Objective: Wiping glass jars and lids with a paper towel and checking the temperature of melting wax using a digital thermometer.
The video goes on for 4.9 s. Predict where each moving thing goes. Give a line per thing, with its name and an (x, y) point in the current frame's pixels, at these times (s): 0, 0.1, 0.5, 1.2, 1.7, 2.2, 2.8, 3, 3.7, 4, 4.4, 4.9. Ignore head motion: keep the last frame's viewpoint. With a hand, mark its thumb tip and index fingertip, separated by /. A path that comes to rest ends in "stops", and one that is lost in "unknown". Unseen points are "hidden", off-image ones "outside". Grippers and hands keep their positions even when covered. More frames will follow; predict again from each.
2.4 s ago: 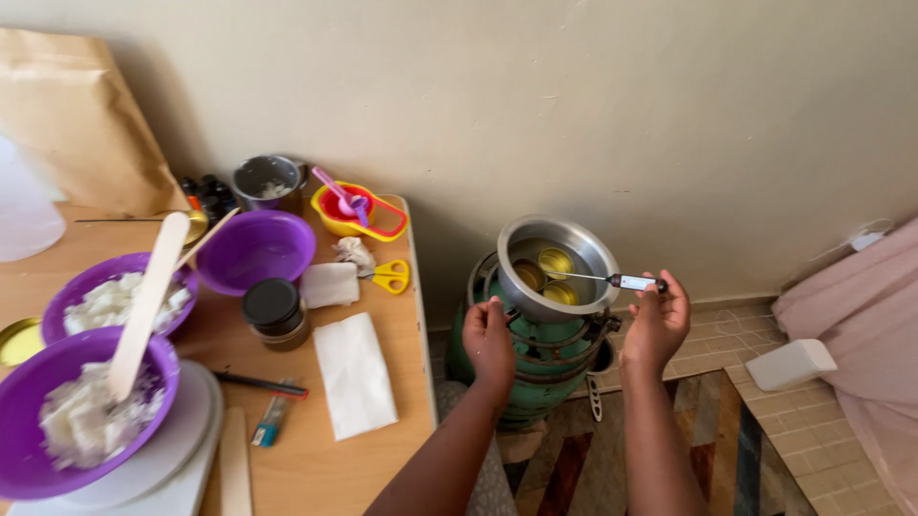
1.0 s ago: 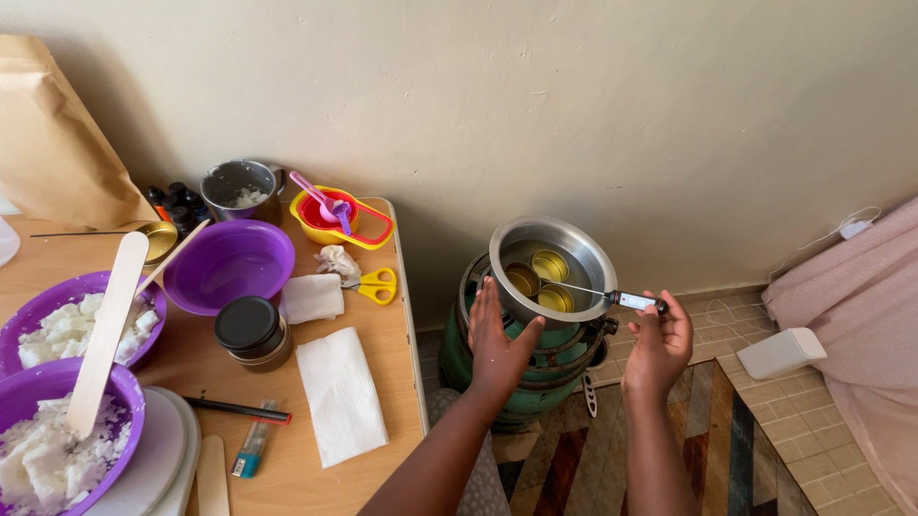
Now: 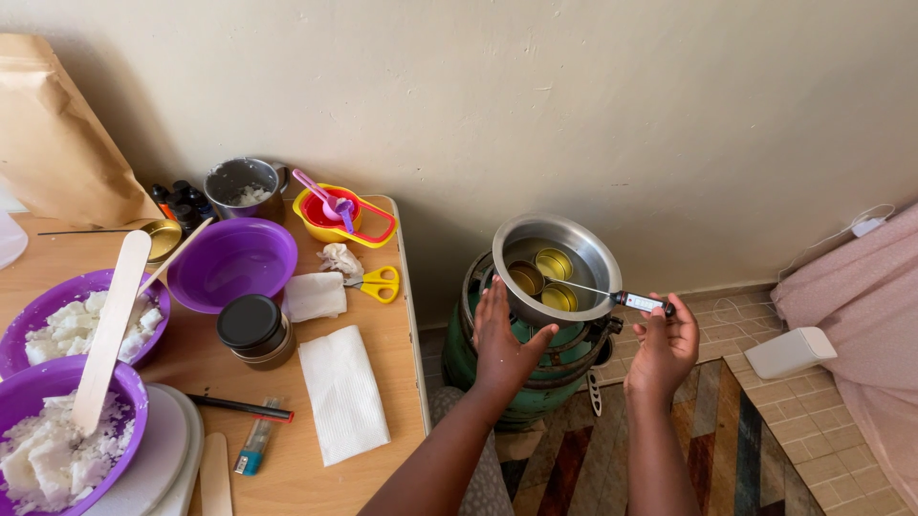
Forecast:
left hand: (553, 324)/(497, 278) (552, 323)/(495, 278) (545, 316)/(494, 277) (537, 312)/(491, 278) (538, 313)/(492, 278) (542, 315)/(493, 279) (542, 315)/(493, 278) (542, 316)/(494, 279) (544, 318)/(493, 277) (547, 317)/(492, 277) stops

